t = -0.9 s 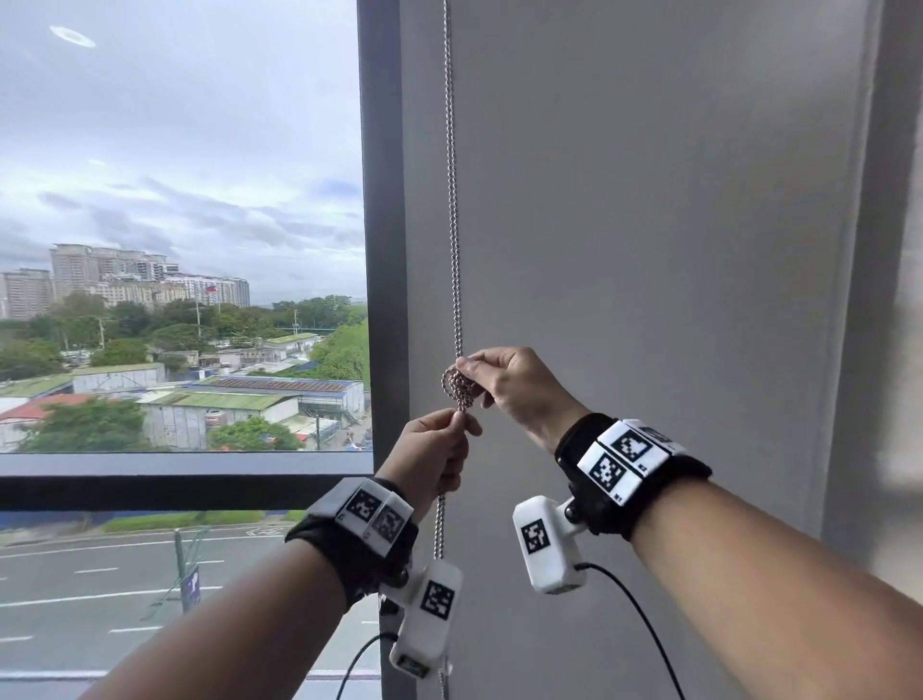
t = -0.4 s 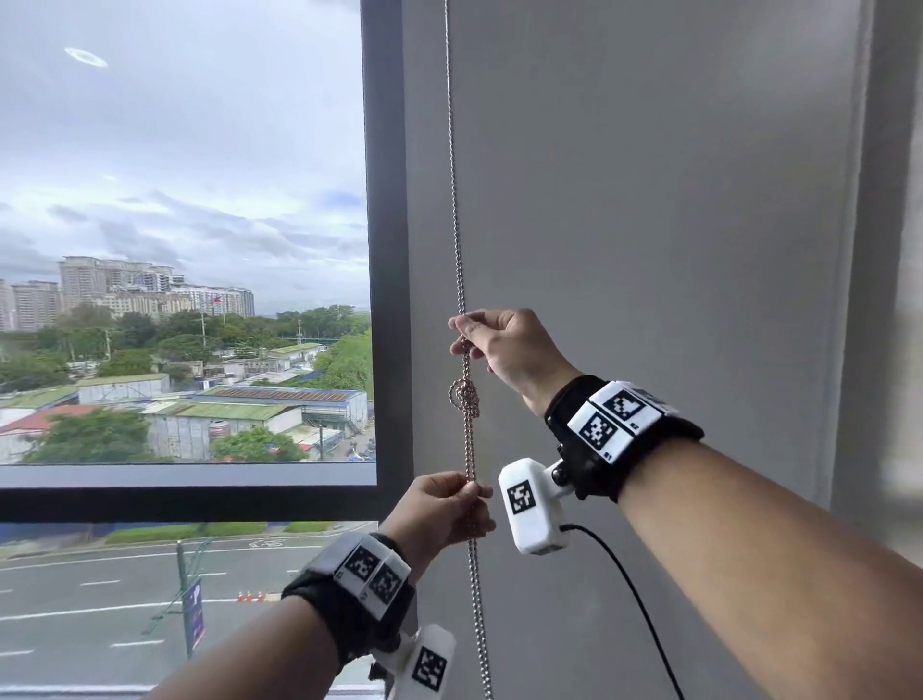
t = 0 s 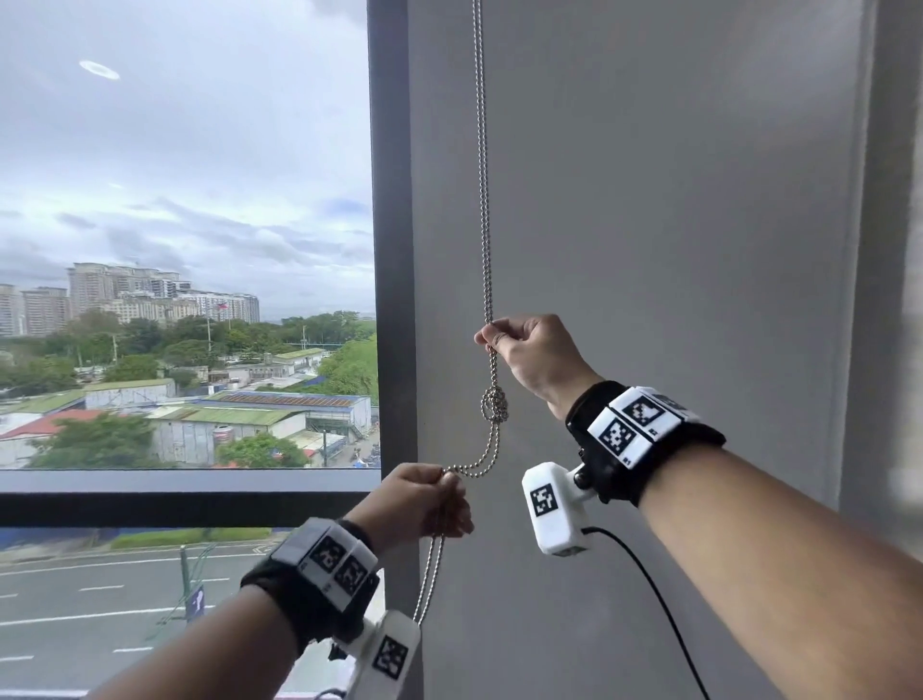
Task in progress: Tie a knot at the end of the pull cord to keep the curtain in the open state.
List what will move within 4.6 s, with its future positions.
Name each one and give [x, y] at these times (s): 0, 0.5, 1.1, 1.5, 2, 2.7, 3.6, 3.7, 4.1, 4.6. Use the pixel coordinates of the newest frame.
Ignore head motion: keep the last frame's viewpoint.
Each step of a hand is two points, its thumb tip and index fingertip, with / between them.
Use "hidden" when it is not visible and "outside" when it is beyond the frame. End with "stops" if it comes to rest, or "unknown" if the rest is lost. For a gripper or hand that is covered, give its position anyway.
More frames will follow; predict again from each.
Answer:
silver beaded pull cord: [493, 403] [442, 360] [445, 378] [452, 380] [449, 369] [463, 365] [483, 391] [485, 388] [487, 389] [497, 388]
left hand: [456, 477]/[460, 494] [445, 278]/[472, 287] [451, 331]/[486, 311] [477, 329]/[473, 314] [491, 315]/[440, 313] [486, 329]/[457, 313] [464, 464]/[441, 490] [446, 481]/[422, 510] [399, 459]/[379, 478] [403, 482]/[392, 495]
right hand: [485, 328]/[476, 337] [478, 330]/[470, 340] [495, 334]/[489, 354] [486, 326]/[484, 328] [470, 339]/[475, 334] [471, 346]/[471, 364] [492, 382]/[483, 389] [495, 382]/[487, 389] [487, 380]/[488, 388] [497, 382]/[495, 365]

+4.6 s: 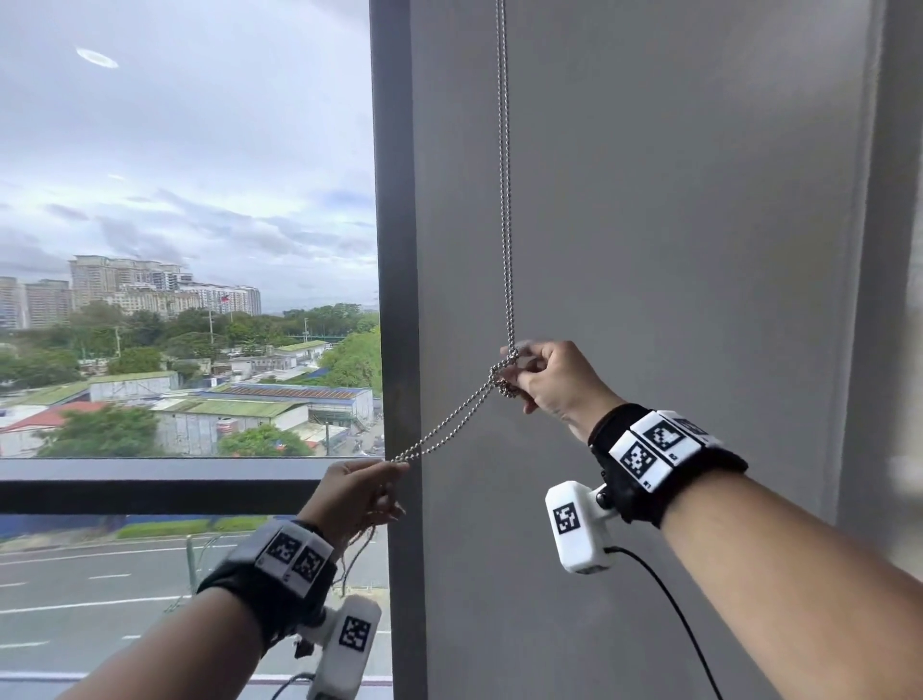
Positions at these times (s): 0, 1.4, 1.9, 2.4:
silver beaded pull cord: [500, 377] [457, 383] stops
left hand: [408, 470]/[397, 482] [467, 433]/[484, 447] [462, 506]/[475, 508] [457, 503]/[471, 515]
right hand: [501, 371]/[499, 354] [478, 396]/[461, 421] [469, 497]/[452, 519] [569, 404]/[538, 406]

